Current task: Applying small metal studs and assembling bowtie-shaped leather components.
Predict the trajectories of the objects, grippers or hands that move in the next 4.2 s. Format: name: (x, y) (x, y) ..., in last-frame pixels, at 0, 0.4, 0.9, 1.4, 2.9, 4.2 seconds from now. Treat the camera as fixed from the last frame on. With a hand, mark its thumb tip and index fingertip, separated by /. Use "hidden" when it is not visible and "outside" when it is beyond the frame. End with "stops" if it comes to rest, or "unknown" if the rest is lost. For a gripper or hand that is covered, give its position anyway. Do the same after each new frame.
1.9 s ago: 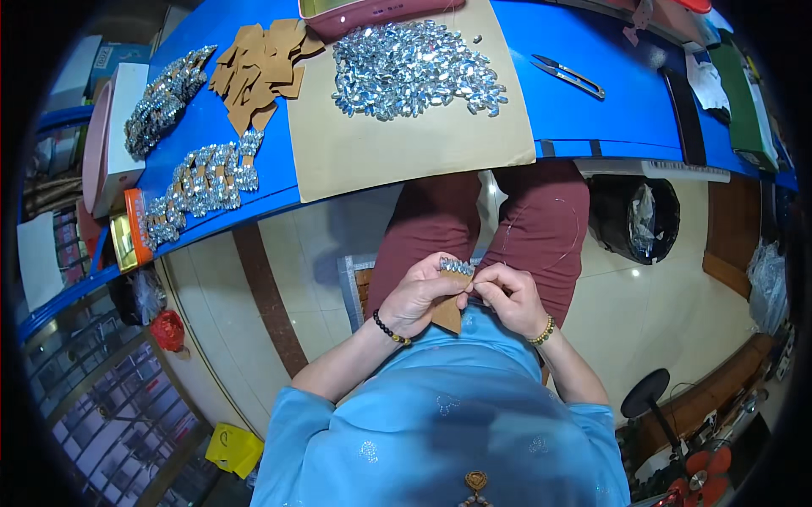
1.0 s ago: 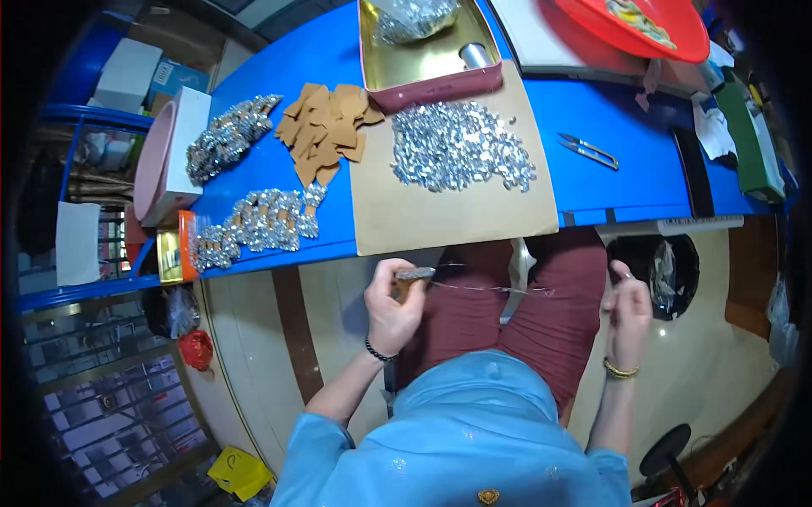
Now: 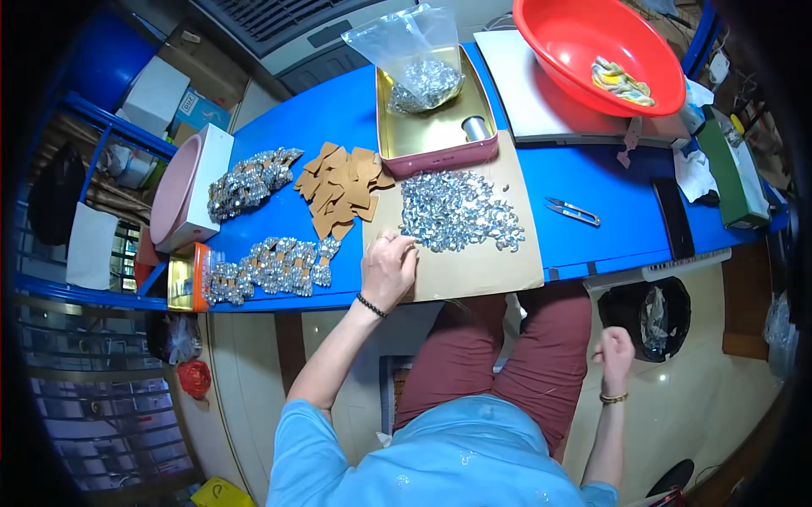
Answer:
needle with clear thread: (595, 354) (515, 306) (482, 291) (482, 289) (484, 298) (476, 280)
left hand: (409, 249)/(408, 242) (412, 238)/(412, 234) (469, 286)/(467, 278) (473, 286)/(466, 272) (481, 302)/(465, 266) (464, 277)/(468, 274)
right hand: (605, 332)/(605, 335) (521, 314)/(522, 315) (490, 300)/(486, 289) (492, 300)/(486, 287) (487, 301)/(489, 301) (484, 286)/(481, 277)

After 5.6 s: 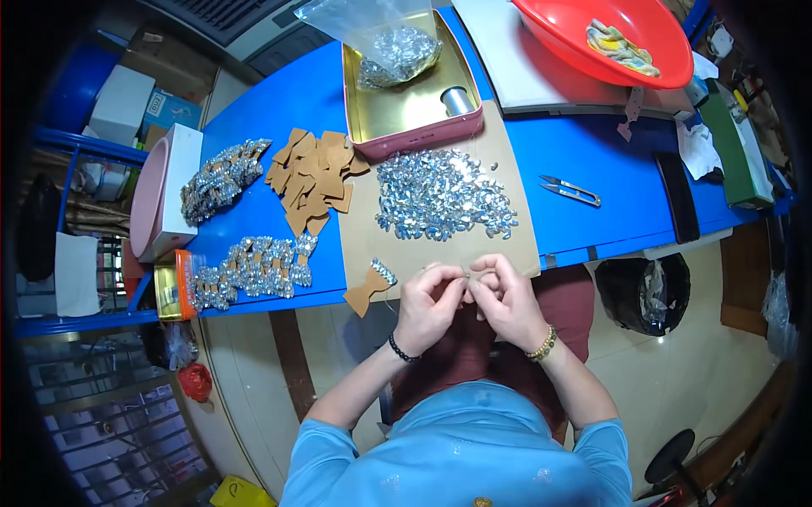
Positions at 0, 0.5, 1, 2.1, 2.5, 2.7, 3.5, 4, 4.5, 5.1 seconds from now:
needle with clear thread: (468, 275) (475, 270) (473, 291) (477, 304) (476, 308) (479, 308) (461, 301) (454, 278) stops
left hand: (463, 281)/(465, 275) (409, 237)/(401, 229) (397, 170)/(386, 161) (363, 214)/(364, 206) (384, 211)/(390, 202) (402, 229)/(410, 220) (419, 271)/(419, 266) (439, 282)/(438, 279) stops
right hand: (474, 284)/(474, 284) (481, 272)/(478, 277) (479, 291)/(479, 294) (481, 306)/(482, 309) (479, 311)/(480, 313) (483, 312)/(483, 313) (467, 308)/(469, 307) (467, 288)/(463, 280) stops

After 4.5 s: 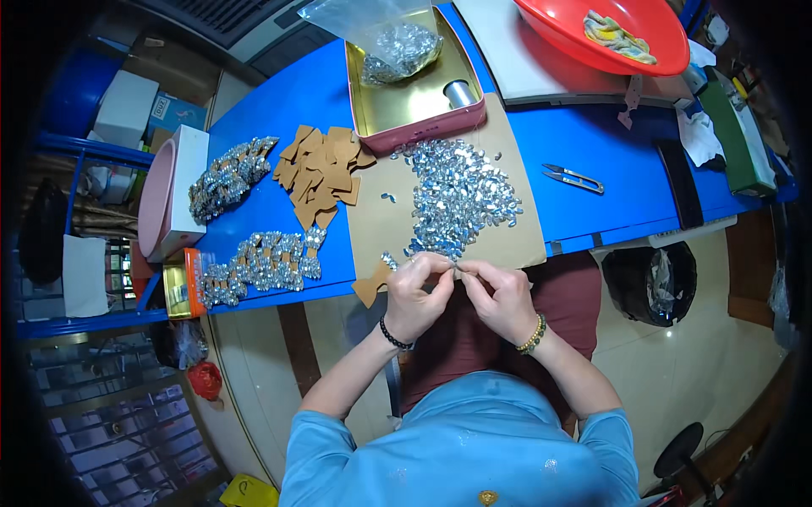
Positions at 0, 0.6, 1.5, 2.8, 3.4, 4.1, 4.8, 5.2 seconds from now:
needle with clear thread: (458, 269) (458, 271) (462, 278) (453, 284) (447, 276) (448, 277) (451, 289) (449, 285)
left hand: (449, 270)/(448, 268) (450, 272)/(448, 262) (456, 281)/(454, 272) (417, 259)/(417, 256) (438, 276)/(437, 271) (440, 277)/(436, 272) (447, 304)/(448, 301) (407, 264)/(408, 260)
right hand: (469, 276)/(465, 267) (471, 279)/(464, 269) (468, 286)/(466, 279) (461, 290)/(460, 283) (457, 284)/(451, 279) (460, 287)/(453, 275) (460, 288)/(459, 291) (457, 287)/(456, 289)

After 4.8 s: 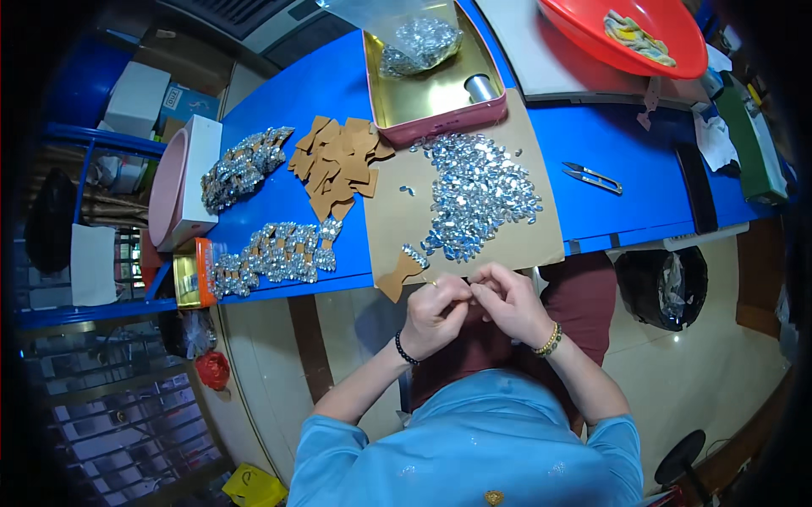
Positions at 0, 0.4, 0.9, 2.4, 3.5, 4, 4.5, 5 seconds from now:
needle with clear thread: (469, 284) (468, 280) (465, 279) (469, 274) (459, 268) (459, 268) (466, 271) (460, 279)
left hand: (465, 299)/(466, 296) (425, 258)/(426, 254) (421, 245)/(418, 243) (461, 281)/(461, 275) (446, 261)/(445, 261) unknown
right hand: (478, 284)/(478, 287) (476, 283)/(475, 284) (472, 282)/(474, 281) (472, 282)/(469, 278) (470, 277)/(466, 269) (470, 279)/(464, 268) (470, 279)/(466, 271) (470, 281)/(469, 279)

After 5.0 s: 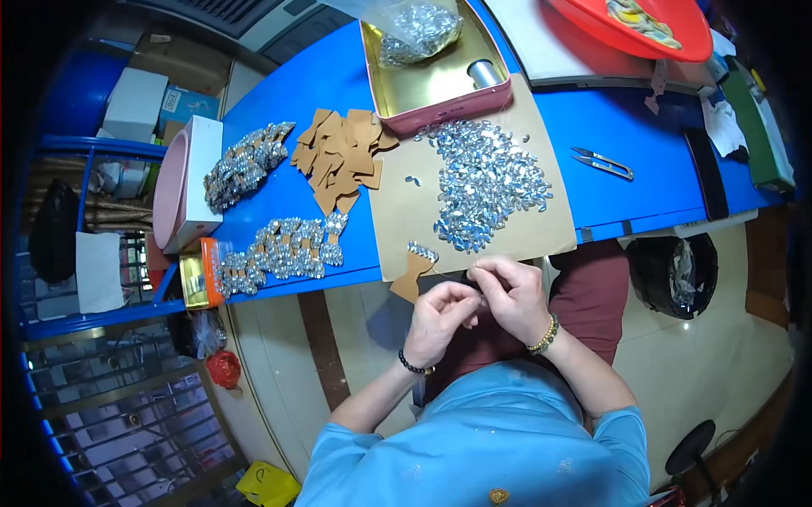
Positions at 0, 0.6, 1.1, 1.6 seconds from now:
tan bowtie leather piece with a row of studs: (414, 270) (411, 298) (420, 306) (424, 318)
needle with clear thread: (469, 271) (463, 272) (467, 299) (465, 304)
left hand: (471, 298)/(475, 296) (410, 298)/(418, 292) (449, 304)/(454, 297) (452, 313)/(457, 305)
right hand: (480, 273)/(478, 271) (469, 281)/(468, 277) (470, 304)/(470, 305) (479, 313)/(477, 307)

